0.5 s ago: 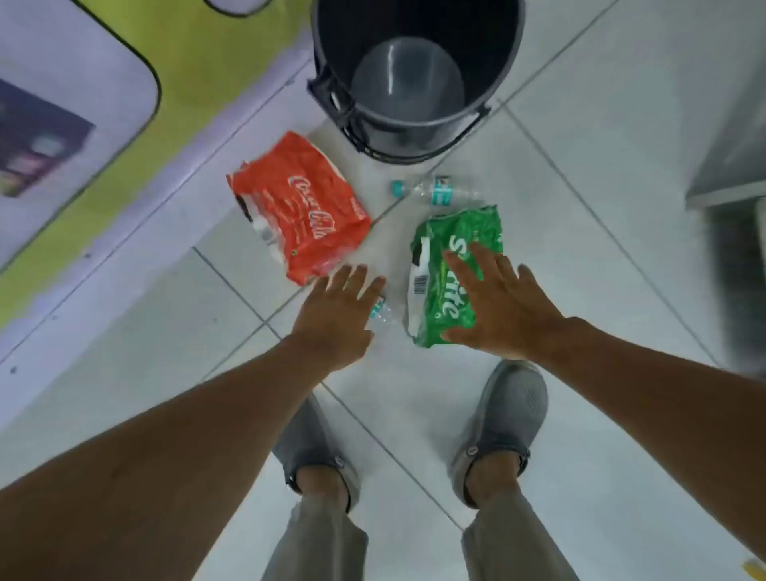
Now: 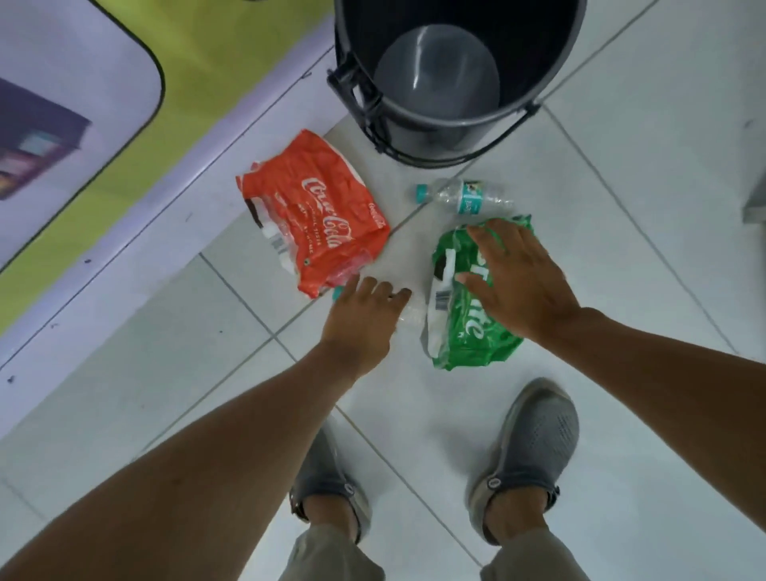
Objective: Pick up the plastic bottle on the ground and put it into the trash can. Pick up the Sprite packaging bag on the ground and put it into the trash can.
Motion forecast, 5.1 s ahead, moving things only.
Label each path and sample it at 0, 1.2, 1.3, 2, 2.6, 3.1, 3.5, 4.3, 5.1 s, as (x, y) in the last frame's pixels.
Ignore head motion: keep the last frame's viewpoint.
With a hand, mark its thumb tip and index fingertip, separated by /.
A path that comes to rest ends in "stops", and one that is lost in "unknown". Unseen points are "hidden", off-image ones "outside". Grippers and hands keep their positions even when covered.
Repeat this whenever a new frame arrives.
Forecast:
clear plastic bottle with teal cap: (467, 196) (486, 107) (475, 87) (445, 60) (445, 60) (445, 60) (445, 60) (445, 60) hidden
clear plastic bottle with teal cap: (383, 303) (349, 197) (338, 178) (421, 75) (431, 100) (431, 100) (431, 100) (431, 100) hidden
green Sprite packaging bag: (476, 294) (476, 294) (476, 294) (476, 294) (476, 294) (484, 298) (453, 271) (448, 269) (461, 37)
left hand: (387, 326)/(401, 287) (354, 221)/(374, 147) (342, 203)/(361, 126) (445, 79)/outside (418, 328)/(427, 273) (500, 357)/(459, 302) (449, 326)/(424, 263) (415, 319)/(427, 280) (354, 175)/(340, 81)
right hand: (464, 274)/(478, 229) (554, 123)/(516, 10) (545, 85)/outside (581, 222)/(549, 134) (546, 338)/(525, 262) (527, 300)/(478, 262) (505, 329)/(482, 271) (531, 306)/(505, 276) (494, 100)/(472, 19)

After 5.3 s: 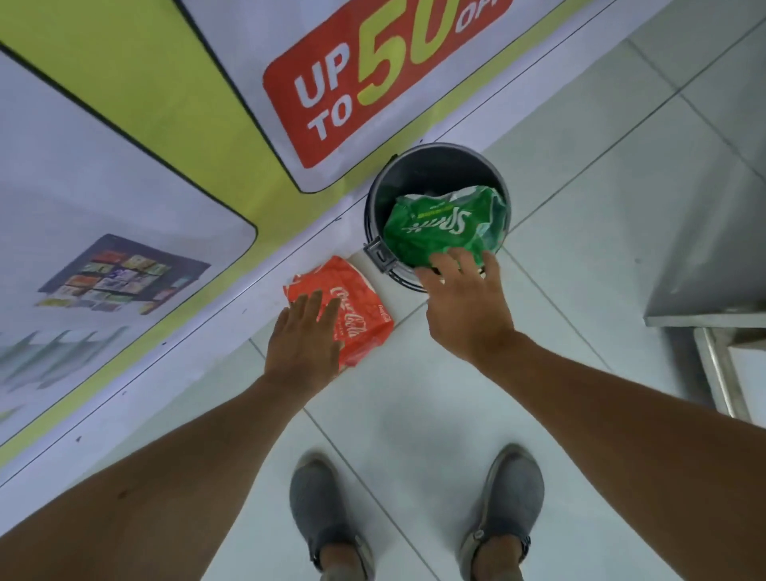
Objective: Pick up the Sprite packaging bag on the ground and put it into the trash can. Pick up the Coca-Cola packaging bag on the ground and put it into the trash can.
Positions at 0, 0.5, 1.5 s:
red Coca-Cola packaging bag: (340, 310) (342, 310) (372, 319)
left hand: (338, 342)/(332, 297) (324, 331)/(333, 281) (337, 323)/(345, 278)
right hand: (442, 309)/(429, 276) (369, 358)/(359, 316) (402, 338)/(400, 321)

